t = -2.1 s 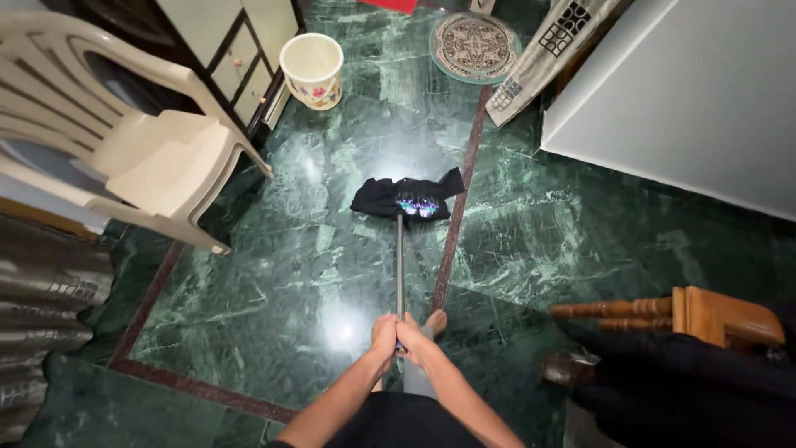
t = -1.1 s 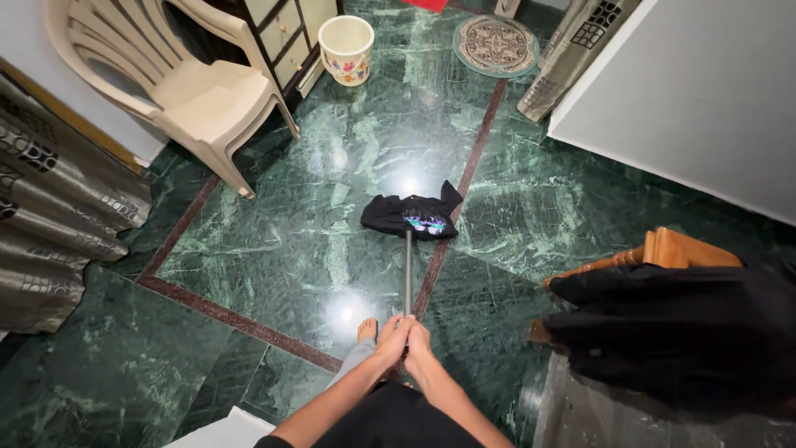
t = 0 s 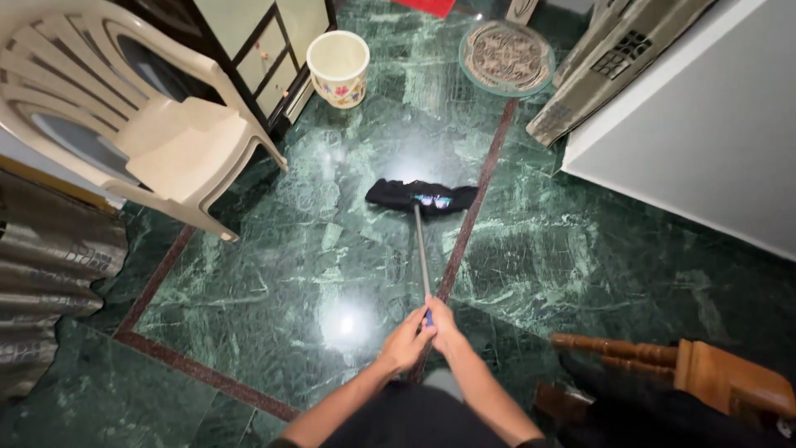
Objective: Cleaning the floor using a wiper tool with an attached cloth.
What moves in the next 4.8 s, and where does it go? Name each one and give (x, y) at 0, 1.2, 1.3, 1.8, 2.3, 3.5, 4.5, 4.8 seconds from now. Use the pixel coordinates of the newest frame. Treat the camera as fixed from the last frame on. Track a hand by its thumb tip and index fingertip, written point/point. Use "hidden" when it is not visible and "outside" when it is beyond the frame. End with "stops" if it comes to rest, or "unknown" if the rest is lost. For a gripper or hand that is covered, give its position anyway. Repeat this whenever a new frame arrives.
floor wiper with black cloth: (417, 208) (443, 26) (440, 20) outside outside outside outside outside
left hand: (431, 338)/(424, 314) (477, 108)/(465, 105) (479, 94)/(466, 91) (494, 8)/(480, 10) outside outside outside outside
right hand: (427, 301)/(426, 308) (464, 110)/(467, 116) (467, 97)/(468, 103) (477, 32)/(479, 37) outside outside outside outside

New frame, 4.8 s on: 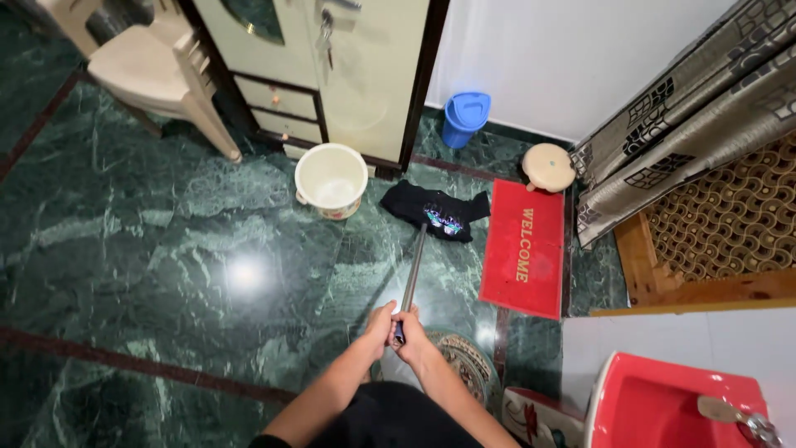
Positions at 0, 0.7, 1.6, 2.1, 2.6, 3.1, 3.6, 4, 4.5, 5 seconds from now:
floor wiper with black cloth: (424, 225) (382, 296) (200, 377) (118, 282) (175, 211) (232, 238) (198, 164) (247, 210) (165, 169) (104, 254)
left hand: (394, 303)/(399, 317) (380, 397)/(380, 387) (292, 419)/(288, 422) outside/(258, 442) outside outside outside outside outside outside
right hand: (392, 315)/(394, 318) (372, 406)/(370, 412) (328, 406)/(325, 413) (249, 405)/(251, 426) (270, 398)/(280, 399) (288, 389)/(294, 391) (272, 395)/(283, 400) (291, 396)/(299, 403) (259, 398)/(268, 401) (247, 413)/(255, 418)

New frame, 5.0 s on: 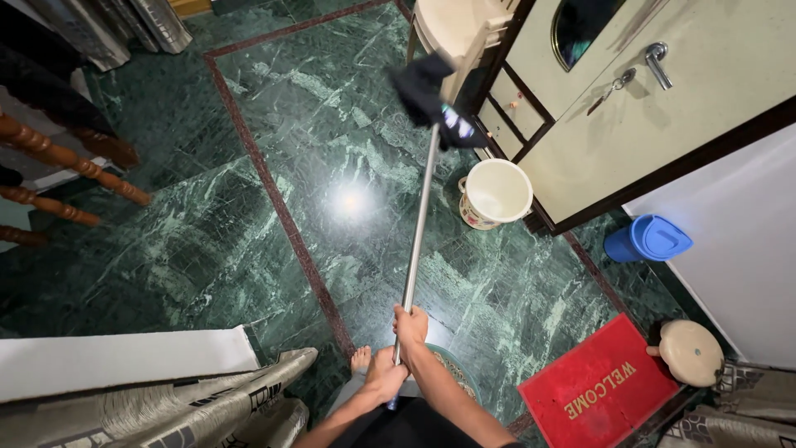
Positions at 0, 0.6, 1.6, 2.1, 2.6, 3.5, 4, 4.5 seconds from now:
floor wiper with black cloth: (437, 127) (392, 227) (395, 159) (373, 86) (363, 19) outside outside outside
left hand: (406, 365)/(404, 366) (414, 345)/(411, 355) (423, 283)/(415, 257) (398, 191)/(393, 182) (395, 105)/(392, 99) (360, 24)/(353, 16) outside outside
right hand: (397, 305)/(399, 313) (409, 328)/(404, 330) (418, 261)/(413, 275) (399, 189)/(396, 201) (397, 125)/(395, 139) (362, 53)/(359, 63) (359, 18)/(354, 25) outside

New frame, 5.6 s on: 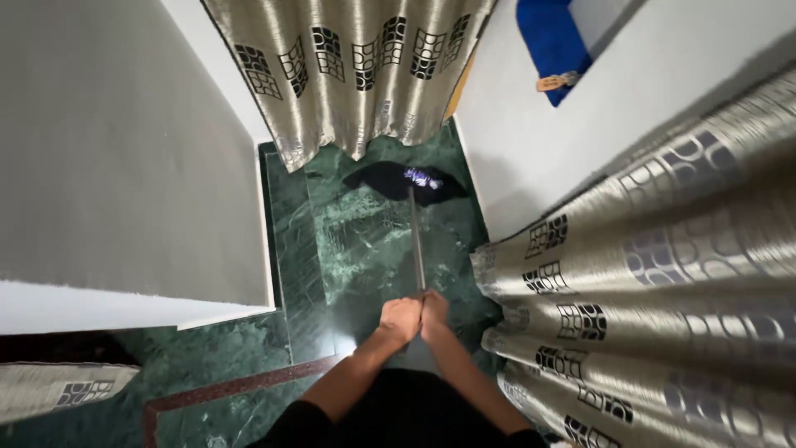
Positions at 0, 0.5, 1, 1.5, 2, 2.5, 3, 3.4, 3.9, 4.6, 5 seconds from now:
floor wiper with black cloth: (412, 190) (413, 206) (359, 250) (267, 279) (280, 338) (332, 382) outside outside outside outside outside
left hand: (417, 317)/(416, 312) (392, 333)/(392, 328) (338, 362)/(333, 344) (326, 385)/(315, 377) (336, 400)/(353, 408) (434, 422)/(445, 425) (477, 427)/(479, 417) (496, 443)/(470, 442) outside outside outside
right hand: (425, 297)/(417, 297) (414, 300)/(405, 303) (354, 304)/(344, 321) (327, 337)/(329, 352) (345, 405)/(349, 418) (435, 432)/(442, 440) (467, 415)/(476, 410) (465, 422)/(462, 421) outside outside outside

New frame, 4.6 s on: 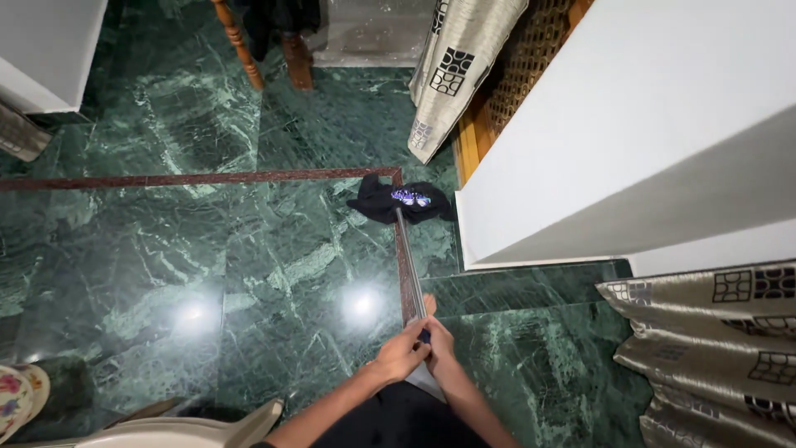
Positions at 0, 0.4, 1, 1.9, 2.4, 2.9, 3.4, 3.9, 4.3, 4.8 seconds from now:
floor wiper with black cloth: (398, 209) (404, 140) (397, 72) (362, 24) (340, 47) (346, 110) (353, 177) (361, 270) (383, 299) (431, 351)
left hand: (427, 347)/(423, 317) (444, 254)/(438, 230) (429, 159)/(423, 149) (368, 104)/(371, 117) (379, 104)/(382, 117) (392, 178)/(396, 182) (402, 250)/(402, 251) (435, 325)/(434, 324) (478, 351)/(472, 347) (521, 415)/(517, 406)
right hand: (426, 321)/(421, 313) (437, 242)/(436, 238) (427, 162)/(427, 164) (367, 95)/(368, 97) (380, 116)/(376, 118) (389, 187)/(388, 182) (401, 254)/(395, 252) (435, 328)/(428, 321) (478, 352)/(467, 352) (527, 425)/(515, 421)

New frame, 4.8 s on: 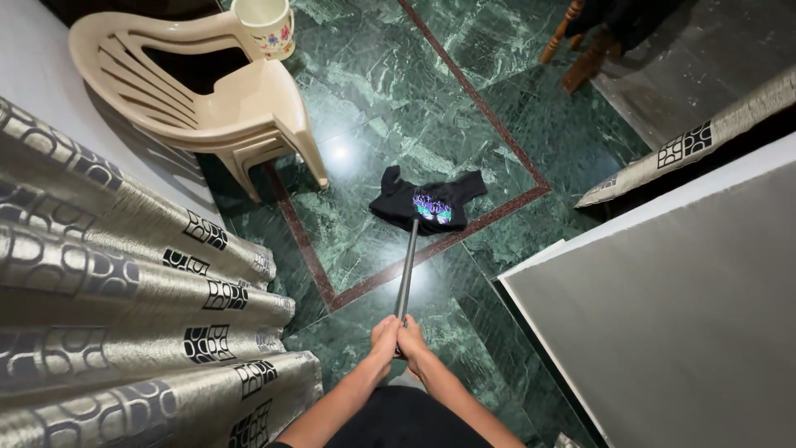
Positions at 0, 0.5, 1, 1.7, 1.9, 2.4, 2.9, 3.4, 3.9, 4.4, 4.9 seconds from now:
floor wiper with black cloth: (415, 220) (407, 221) (428, 159) (448, 54) (454, 23) outside outside outside outside outside outside
left hand: (399, 321)/(403, 321) (390, 360)/(387, 342) (408, 277)/(409, 264) (437, 142)/(438, 135) (437, 105)/(438, 98) (437, 0)/outside outside outside outside outside outside
right hand: (396, 324)/(392, 317) (394, 336)/(390, 345) (413, 267)/(408, 276) (438, 153)/(432, 160) (439, 125)/(433, 131) (439, 32)/(432, 40) outside outside outside outside outside

